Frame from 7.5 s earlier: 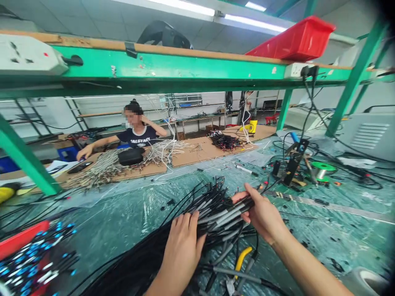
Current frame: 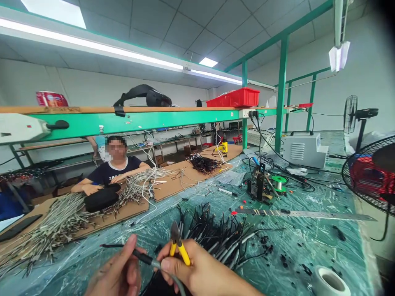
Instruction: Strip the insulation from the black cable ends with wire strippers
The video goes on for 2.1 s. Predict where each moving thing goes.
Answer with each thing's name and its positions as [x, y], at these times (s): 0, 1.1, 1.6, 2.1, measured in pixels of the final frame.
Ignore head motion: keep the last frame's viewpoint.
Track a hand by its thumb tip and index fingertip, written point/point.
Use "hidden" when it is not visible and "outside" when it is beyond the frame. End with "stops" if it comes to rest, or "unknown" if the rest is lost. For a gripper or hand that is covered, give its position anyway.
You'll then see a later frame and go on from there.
short black cable with gray sleeve: [144, 258] [154, 251] [153, 250] [151, 248]
right hand: [160, 261]/[160, 269] [166, 252]/[161, 262] [162, 256]/[159, 262] [157, 267]/[160, 262]

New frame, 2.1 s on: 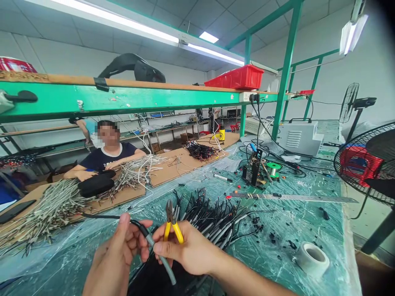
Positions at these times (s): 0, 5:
yellow-handled wire cutters: [171, 225] [190, 206]
right hand: [150, 251]/[154, 245] [169, 214]/[170, 219]

